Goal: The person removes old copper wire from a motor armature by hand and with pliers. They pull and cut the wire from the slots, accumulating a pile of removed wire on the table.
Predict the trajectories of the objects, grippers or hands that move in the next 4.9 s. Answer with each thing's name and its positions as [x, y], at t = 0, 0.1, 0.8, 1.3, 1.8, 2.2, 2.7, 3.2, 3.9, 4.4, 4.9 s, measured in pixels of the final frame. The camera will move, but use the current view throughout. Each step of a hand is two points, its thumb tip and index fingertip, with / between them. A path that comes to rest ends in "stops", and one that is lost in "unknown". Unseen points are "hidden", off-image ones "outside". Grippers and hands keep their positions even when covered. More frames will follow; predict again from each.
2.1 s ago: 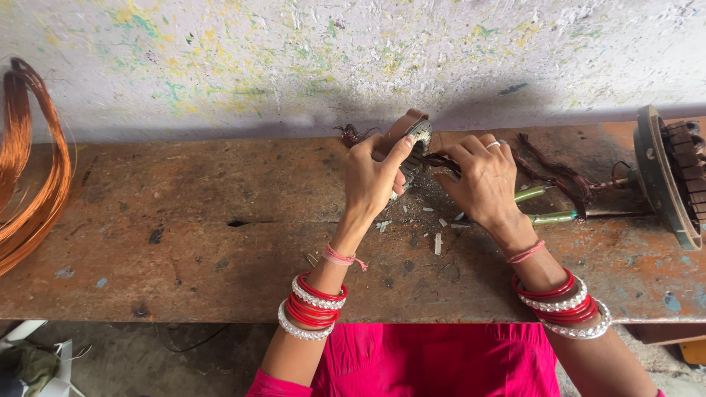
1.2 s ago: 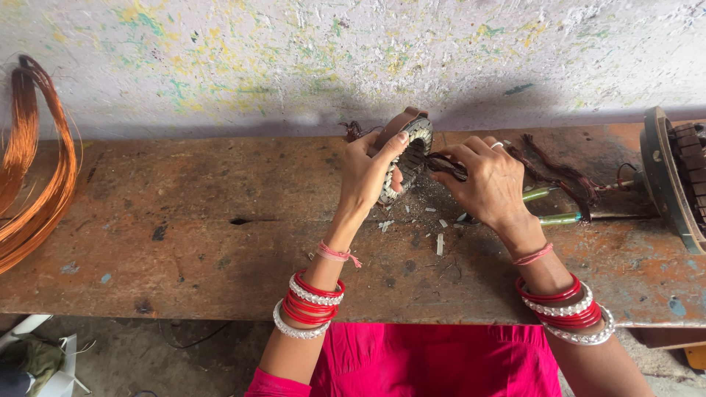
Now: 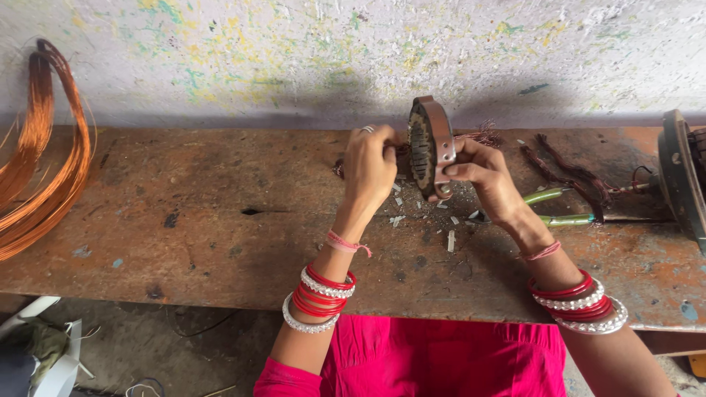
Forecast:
bundle of old dark copper wire: [402, 150] [398, 155] [388, 179] [392, 169] [392, 167] [390, 159] [389, 165] [336, 188] [338, 199] [338, 200] [332, 176]
left hand: [390, 144]/[396, 143] [392, 162]/[395, 150] [393, 180]/[384, 151] [382, 168]/[380, 152] [402, 179]/[386, 155] [405, 162]/[387, 149] [393, 158]/[386, 149] [393, 161]/[390, 147] [388, 166]/[383, 158] [398, 163]/[389, 161] [386, 163]/[380, 151]
right hand: [456, 172]/[443, 159] [462, 168]/[447, 154] [487, 133]/[456, 150] [476, 136]/[453, 155] [465, 139]/[445, 164] [465, 142]/[442, 166] [465, 139]/[442, 165] [462, 142]/[439, 161] [465, 136]/[442, 158] [468, 137]/[445, 161] [459, 142]/[441, 163]

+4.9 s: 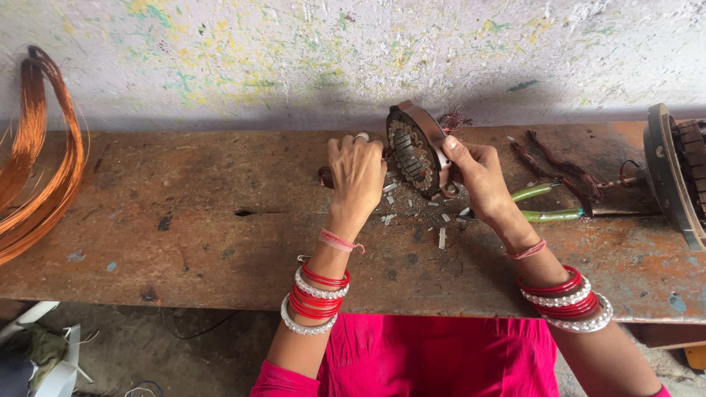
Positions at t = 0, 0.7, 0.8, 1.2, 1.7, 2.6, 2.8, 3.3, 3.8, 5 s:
bundle of old dark copper wire: [327, 176] [383, 168] [384, 164] [380, 171] [333, 187] [454, 147] [446, 154] [445, 158] stops
left hand: [380, 162]/[374, 151] [386, 153]/[375, 165] [383, 143]/[374, 171] [390, 157]/[382, 166] [390, 154]/[382, 153] [433, 165]/[405, 165] [423, 155]/[419, 155] [412, 136]/[417, 151] [426, 164]/[419, 142] [426, 142]/[414, 143]
right hand: [451, 140]/[433, 162] [454, 138]/[436, 162] [455, 138]/[437, 162] [454, 136]/[435, 159] [449, 144]/[434, 168] [435, 167]/[443, 186] [461, 152]/[448, 160] [438, 171]/[443, 154] [448, 161]/[448, 156] [442, 178]/[447, 172]

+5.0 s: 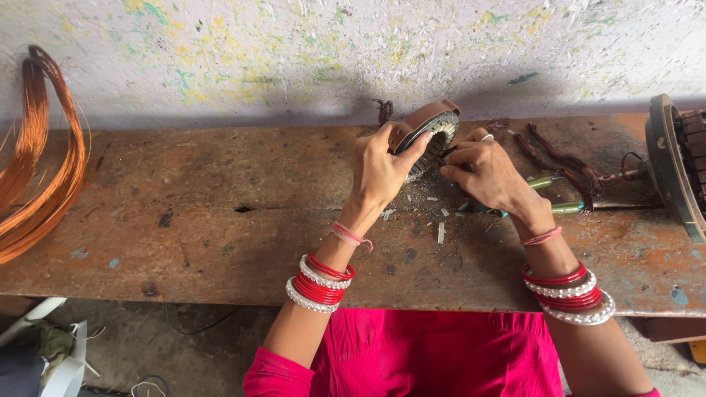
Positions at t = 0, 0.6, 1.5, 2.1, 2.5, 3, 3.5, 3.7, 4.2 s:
bundle of old dark copper wire: [448, 154] [452, 161] [451, 164] [444, 166] [454, 168] [509, 174] stops
right hand: [443, 173]/[448, 167] [461, 172]/[464, 160] [438, 179]/[446, 153] [435, 172]/[432, 162] [452, 175]/[445, 165] [421, 171]/[431, 146] [424, 162]/[430, 155] [424, 163]/[428, 157] [437, 156]/[445, 158]

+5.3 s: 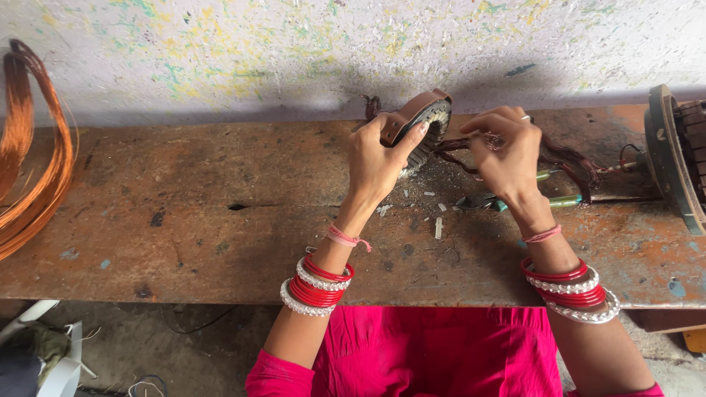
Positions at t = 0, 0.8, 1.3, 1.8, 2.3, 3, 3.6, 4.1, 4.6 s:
green-handled pliers: [535, 193] [535, 193] [535, 193] [535, 193] [521, 198] [579, 192] [568, 164] [568, 127] [506, 136]
bundle of old dark copper wire: [457, 149] [447, 157] [445, 150] [472, 168] [470, 171] [475, 165] [477, 167] [475, 168] [472, 169]
left hand: [422, 128]/[411, 133] [427, 137]/[414, 134] [421, 134]/[410, 131] [420, 142]/[409, 140] [420, 142]/[404, 142] [426, 133]/[410, 145] stops
right hand: [479, 139]/[464, 131] [428, 172]/[444, 150] [437, 170]/[446, 154] [518, 186]/[510, 178] [536, 203]/[510, 174] [611, 186]/[606, 191] [561, 181]/[557, 177] [552, 152]/[549, 148] [523, 132]/[521, 127]

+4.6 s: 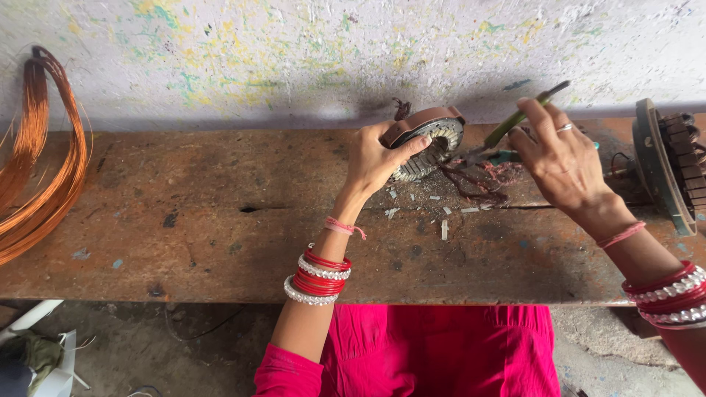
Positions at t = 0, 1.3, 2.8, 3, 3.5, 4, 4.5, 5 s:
green-handled pliers: [507, 142] [489, 146] [484, 169] [483, 166] [482, 159] [481, 167] [480, 168] [475, 162]
bundle of old dark copper wire: [472, 178] [459, 189] [479, 159] [472, 154] [471, 148] [483, 136] [488, 158] [475, 134]
left hand: [425, 142]/[411, 145] [427, 138]/[413, 129] [426, 145]/[409, 119] [426, 145]/[412, 120] [426, 143]/[413, 126] [428, 149]/[410, 132] [426, 142]/[411, 130] [420, 135]/[409, 125]
right hand: [519, 143]/[517, 138] [496, 147]/[489, 146] [505, 175]/[502, 172] [513, 177]/[500, 155] [497, 176]/[495, 146] [496, 166]/[478, 166] [485, 167]/[473, 144] [499, 171]/[493, 147]

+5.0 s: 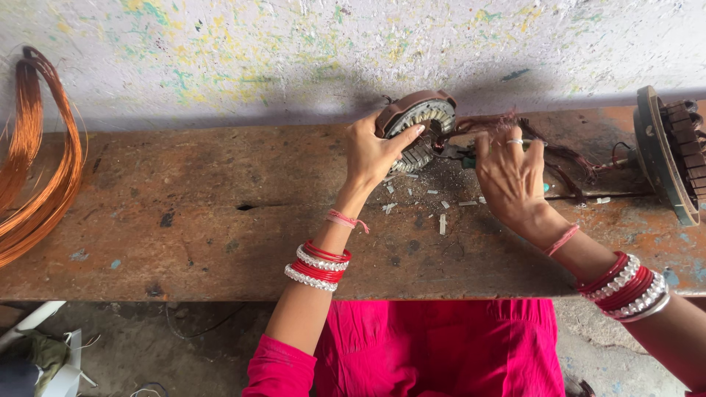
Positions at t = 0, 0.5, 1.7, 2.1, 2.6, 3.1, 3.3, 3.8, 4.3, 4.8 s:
green-handled pliers: [474, 154] [479, 157] [471, 154] [488, 158] [480, 147] [476, 160] [487, 168] [484, 162] [476, 158] [487, 163]
bundle of old dark copper wire: [474, 126] [487, 125] [471, 114] [485, 132] [476, 116] [478, 122] [483, 139] [481, 121] [475, 114] [490, 136]
left hand: [418, 128]/[407, 119] [421, 138]/[406, 125] [413, 129]/[404, 118] [424, 142]/[411, 125] [415, 126]/[406, 116] [413, 131]/[404, 117] [422, 144]/[407, 128] [418, 130]/[410, 121] [414, 127]/[406, 121] [419, 139]/[408, 120]
right hand: [499, 164]/[492, 139] [490, 167]/[472, 167] [485, 158]/[490, 155] [497, 181]/[482, 180] [500, 157]/[496, 133] [489, 166]/[480, 157] [496, 181]/[484, 181] [503, 164]/[504, 153] [501, 151]/[502, 157] [482, 174]/[481, 172]

